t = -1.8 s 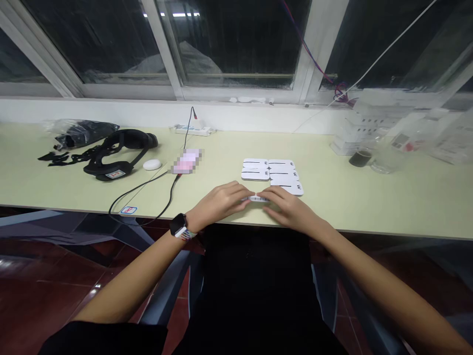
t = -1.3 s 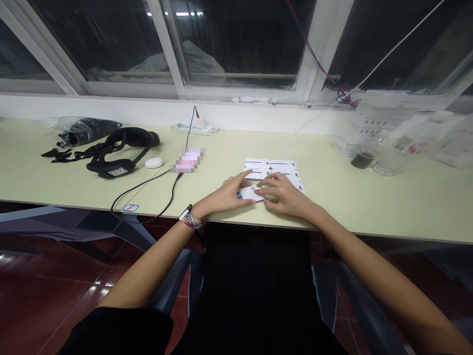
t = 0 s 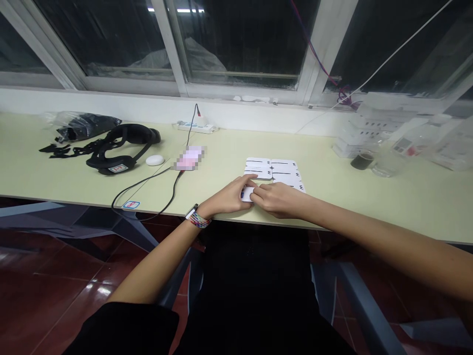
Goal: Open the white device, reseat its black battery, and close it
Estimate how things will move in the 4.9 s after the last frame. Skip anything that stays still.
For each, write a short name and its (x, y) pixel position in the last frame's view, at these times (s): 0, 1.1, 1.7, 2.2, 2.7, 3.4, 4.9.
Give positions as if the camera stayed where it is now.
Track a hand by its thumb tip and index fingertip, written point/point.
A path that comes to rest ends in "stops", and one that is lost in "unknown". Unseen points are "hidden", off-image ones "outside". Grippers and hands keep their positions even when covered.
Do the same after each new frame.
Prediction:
white back cover: (248, 193) (270, 174) (285, 173) stops
black battery: hidden (252, 194) (250, 193) (244, 194) (249, 192) (259, 187) (281, 196)
left hand: (251, 204)/(261, 176) (255, 205)/(258, 176) (246, 203)/(250, 181) (242, 204)/(249, 177) (242, 204)/(246, 175) (247, 207)/(249, 180) (246, 207)/(249, 180)
right hand: (267, 197)/(259, 202) (287, 171)/(280, 172) (300, 173)/(292, 169) (252, 194)/(251, 199) (245, 196)/(247, 197) (254, 192)/(253, 189) (289, 202)/(289, 186)

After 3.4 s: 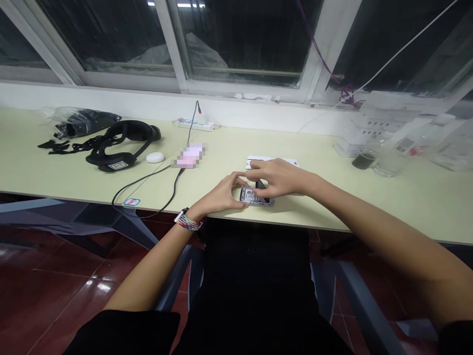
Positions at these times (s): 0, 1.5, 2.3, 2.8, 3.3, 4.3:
black battery: (260, 185) (282, 195) (281, 194) (265, 186) (256, 192) (257, 195)
right hand: (255, 190)/(254, 187) (290, 201)/(290, 185) (288, 201)/(289, 185) (262, 189)/(262, 169) (248, 203)/(250, 192) (293, 182)/(289, 177)

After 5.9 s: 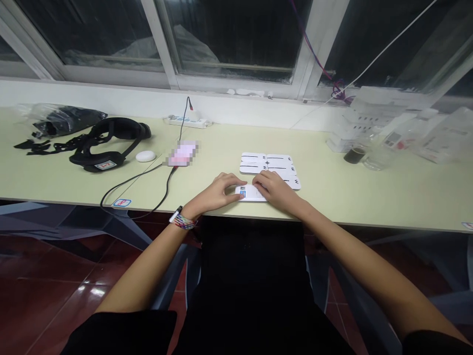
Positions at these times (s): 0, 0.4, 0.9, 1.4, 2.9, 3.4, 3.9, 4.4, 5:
white device body: (251, 195) (250, 194) (253, 192) (253, 192) (258, 151) (260, 155) (259, 156) (259, 155) (254, 157)
white device with black stripe: (253, 169) (253, 169) (253, 169) (253, 169) (253, 169) (258, 178) (258, 181) (257, 182) (251, 180)
left hand: (246, 197)/(250, 186) (245, 197)/(250, 182) (246, 189)/(246, 189) (244, 199)/(239, 199) (260, 147)/(263, 146) (264, 163)/(266, 157) (264, 165)/(266, 159) (264, 164)/(265, 158) (234, 161)/(236, 154)
right hand: (257, 183)/(253, 190) (255, 188)/(253, 187) (264, 191)/(262, 195) (266, 199)/(270, 198) (271, 166)/(271, 159) (273, 165)/(270, 161) (272, 166)/(270, 163) (272, 166)/(270, 161) (303, 167)/(302, 167)

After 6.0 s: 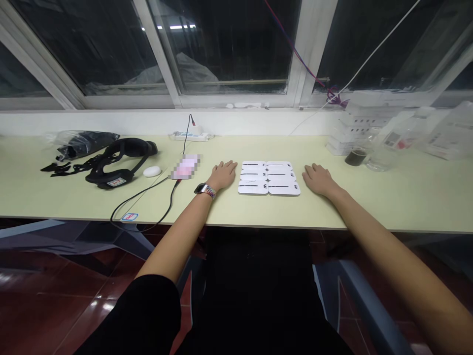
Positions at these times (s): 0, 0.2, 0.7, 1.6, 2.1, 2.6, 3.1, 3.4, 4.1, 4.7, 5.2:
white device body: (285, 188) (285, 188) (285, 188) (285, 188) (285, 188) (285, 188) (285, 188) (282, 187) (285, 206) (275, 207) (270, 208)
white back cover: hidden hidden hidden hidden hidden hidden hidden hidden (285, 206) (276, 207) (271, 207)
right hand: (304, 172)/(304, 173) (304, 172)/(304, 173) (304, 172)/(303, 173) (304, 172)/(303, 173) (304, 172)/(304, 173) (304, 172)/(304, 172) (305, 170)/(305, 161) (286, 198)/(278, 189) (289, 197)/(286, 203) (291, 215)/(282, 213) (288, 211)/(285, 215)

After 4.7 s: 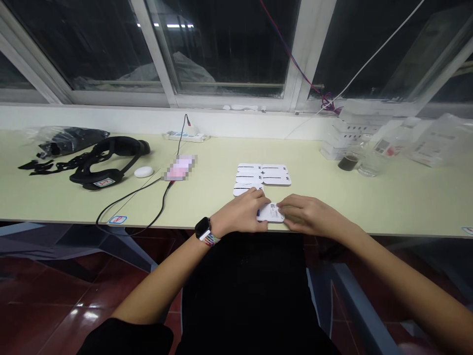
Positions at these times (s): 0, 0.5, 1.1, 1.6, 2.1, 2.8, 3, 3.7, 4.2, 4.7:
white back cover: (272, 212) (267, 211) (264, 210) (268, 211) (267, 208) (319, 199) (317, 201) (308, 200) stops
black battery: hidden hidden hidden hidden (268, 217) (267, 210) (267, 210) (262, 211) (260, 211) (257, 211)
left hand: (267, 223)/(272, 212) (263, 222)/(274, 200) (263, 222)/(275, 197) (263, 223)/(274, 198) (265, 226)/(278, 200) (264, 222)/(272, 200) (257, 222)/(263, 200) (256, 221)/(259, 198) (254, 221)/(256, 188) (252, 220)/(253, 189)
right hand: (287, 219)/(277, 217) (283, 215)/(281, 219) (285, 216)/(275, 220) (285, 214)/(275, 213) (283, 206)/(276, 209) (330, 197)/(325, 190) (328, 199)/(324, 190) (275, 213)/(274, 217) (261, 212)/(262, 215) (253, 219)/(259, 213)

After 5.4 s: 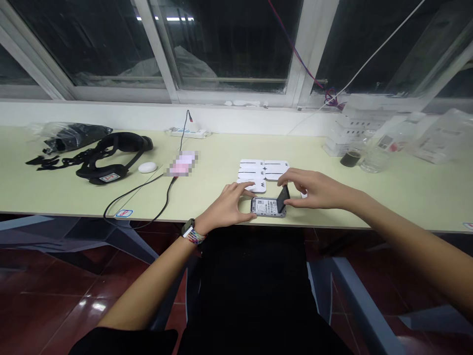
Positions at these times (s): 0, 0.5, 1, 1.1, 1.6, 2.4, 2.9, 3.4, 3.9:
black battery: (283, 198) (295, 203) (295, 204) (295, 204) (295, 203) (295, 204) (294, 205) (294, 204) (282, 197)
right hand: (286, 202)/(281, 189) (304, 209)/(305, 191) (304, 209)/(304, 192) (304, 210)/(303, 192) (304, 210)/(303, 192) (305, 210)/(303, 192) (304, 211)/(303, 192) (304, 210)/(302, 193) (285, 199)/(283, 177)

